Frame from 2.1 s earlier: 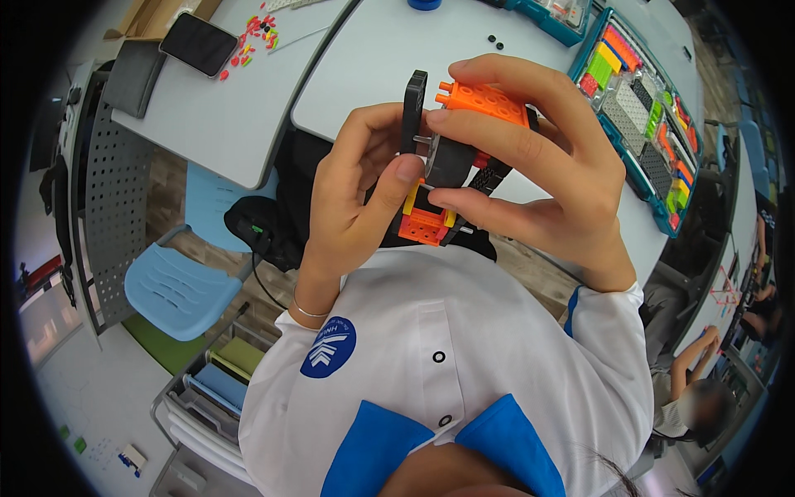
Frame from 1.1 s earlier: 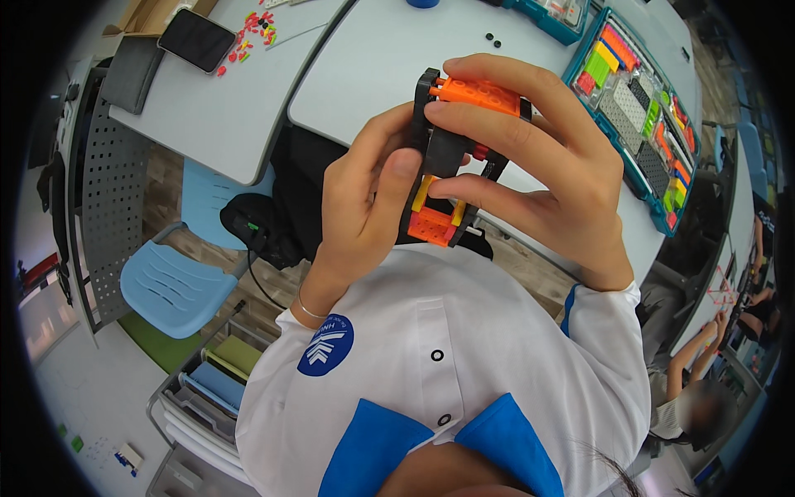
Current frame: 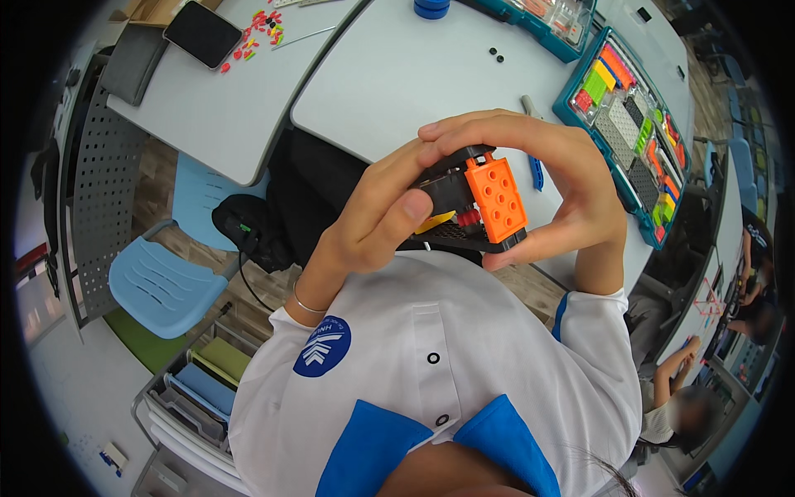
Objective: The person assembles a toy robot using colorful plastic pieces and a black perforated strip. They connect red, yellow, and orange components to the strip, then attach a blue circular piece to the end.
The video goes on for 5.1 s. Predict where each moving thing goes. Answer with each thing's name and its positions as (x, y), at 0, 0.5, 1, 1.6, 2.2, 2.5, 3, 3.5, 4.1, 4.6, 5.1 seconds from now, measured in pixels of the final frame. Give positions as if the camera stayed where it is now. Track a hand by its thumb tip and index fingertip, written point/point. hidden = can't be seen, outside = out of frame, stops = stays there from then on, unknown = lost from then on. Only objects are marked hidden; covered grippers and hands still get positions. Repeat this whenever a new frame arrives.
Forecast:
black and orange toy robot frame: (462, 203) (455, 200) (445, 135) (430, 107) (421, 91) (391, 92) (385, 79) (393, 98) (442, 138) (446, 144) (448, 151)
blue plastic wheel: (431, 2) (431, 2) (431, 2) (431, 2) (431, 2) (431, 2) (431, 2) outside (368, 26) (354, 83) (356, 116)
left hand: (425, 211)/(451, 143) (458, 244)/(453, 153) (470, 194)/(445, 120) (361, 82)/(448, 100) (373, 93)/(390, 77) (342, 99)/(353, 78) (324, 90)/(347, 70) (373, 116)/(359, 72) (405, 118)/(405, 76) (415, 115)/(410, 79) (414, 120)/(415, 86)
right hand: (488, 260)/(451, 144) (472, 250)/(448, 145) (474, 145)/(465, 69) (480, 65)/(469, 45) (482, 68)/(476, 55) (514, 63)/(506, 46) (499, 67)/(505, 54) (453, 12)/outside (496, 28)/(453, 18) (476, 61)/(440, 34) (453, 111)/(425, 55)

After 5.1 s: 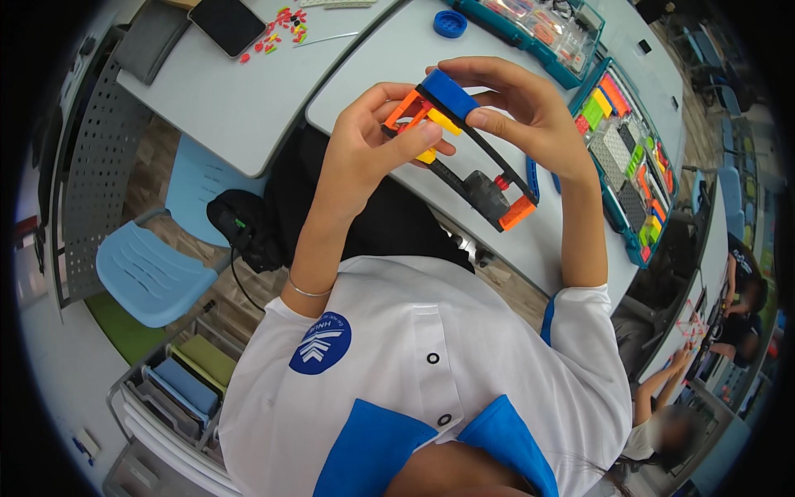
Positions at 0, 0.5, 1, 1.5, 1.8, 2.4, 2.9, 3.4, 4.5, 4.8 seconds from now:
black and orange toy robot frame: (460, 159) (447, 164) (444, 188) (449, 200) (447, 199) (455, 198) (443, 173) (443, 167) (416, 107) (415, 121)
blue plastic wheel: (450, 96) (425, 86) (433, 108) (458, 127) (458, 132) (467, 140) (479, 113) (488, 120) (467, 113) (457, 107)
blue plastic wheel: (450, 24) (450, 24) (450, 24) (450, 24) (450, 24) (450, 24) (450, 24) (450, 24) (449, 23) (463, 34)
small black shaft collar: (502, 73) (502, 73) (487, 62) (463, 125) (461, 131) (464, 140) (477, 115) hidden hidden hidden
left hand: (434, 126)/(433, 97) (386, 132)/(405, 72) (382, 153)/(411, 89) (398, 175)/(424, 100) (402, 176)/(428, 112) (426, 185)/(435, 119) (408, 139)/(433, 79) (434, 146)/(449, 102) (437, 135)/(423, 87) (424, 138)/(422, 93)
right hand: (469, 122)/(448, 69) (518, 52)/(518, 37) (491, 70)/(489, 61) (475, 138)/(469, 118) (472, 141)/(471, 123) (474, 151)/(469, 133) (493, 124)/(496, 111) (502, 136)/(501, 115) (448, 48)/(454, 26) (466, 54)/(472, 42)

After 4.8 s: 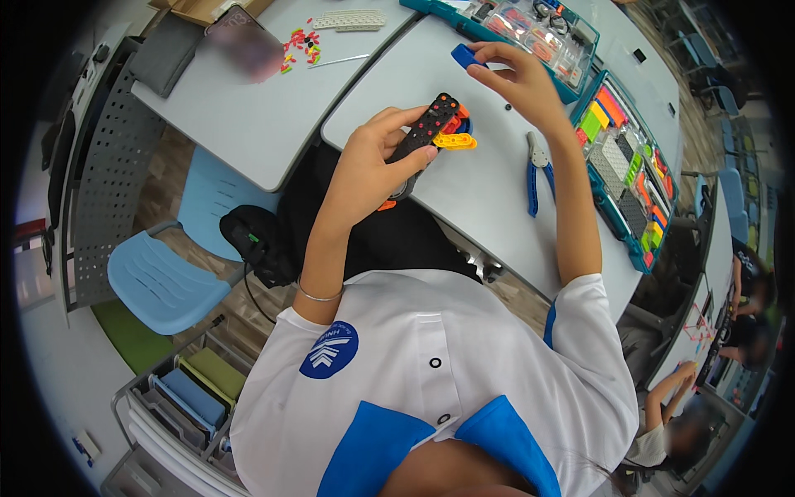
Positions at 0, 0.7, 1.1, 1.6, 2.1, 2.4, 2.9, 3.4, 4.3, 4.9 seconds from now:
black and orange toy robot frame: (425, 139) (419, 153) (419, 154) (414, 155) (420, 144) (423, 148) (423, 150) (420, 149) (430, 154) (440, 172)
blue plastic wheel: (463, 125) hidden hidden hidden (415, 94) (414, 94) (411, 94) (409, 93) (472, 123) hidden
blue plastic wheel: (467, 57) (443, 103) (440, 107) (434, 107) (466, 74) (443, 103) (439, 104) (437, 105) (415, 102) (455, 127)
small black shaft collar: (508, 107) (508, 107) (508, 107) (508, 107) (508, 107) hidden hidden hidden (505, 107) (476, 98)
left hand: (434, 155)/(431, 113) (404, 103)/(430, 110) (405, 99)/(432, 111) (410, 106)/(431, 113) (395, 96)/(423, 102) (402, 99)/(426, 96) (408, 105)/(424, 100) (411, 109)/(421, 100) (392, 105)/(421, 112) (431, 117)/(455, 134)
right hand: (470, 75)/(475, 63) (452, 133)/(441, 65) (449, 132)/(438, 71) (448, 133)/(434, 77) (466, 108)/(464, 44) (450, 131)/(440, 66) (449, 129)/(436, 74) (450, 127)/(436, 73) (515, 105)/(516, 93) (484, 105)/(478, 96)

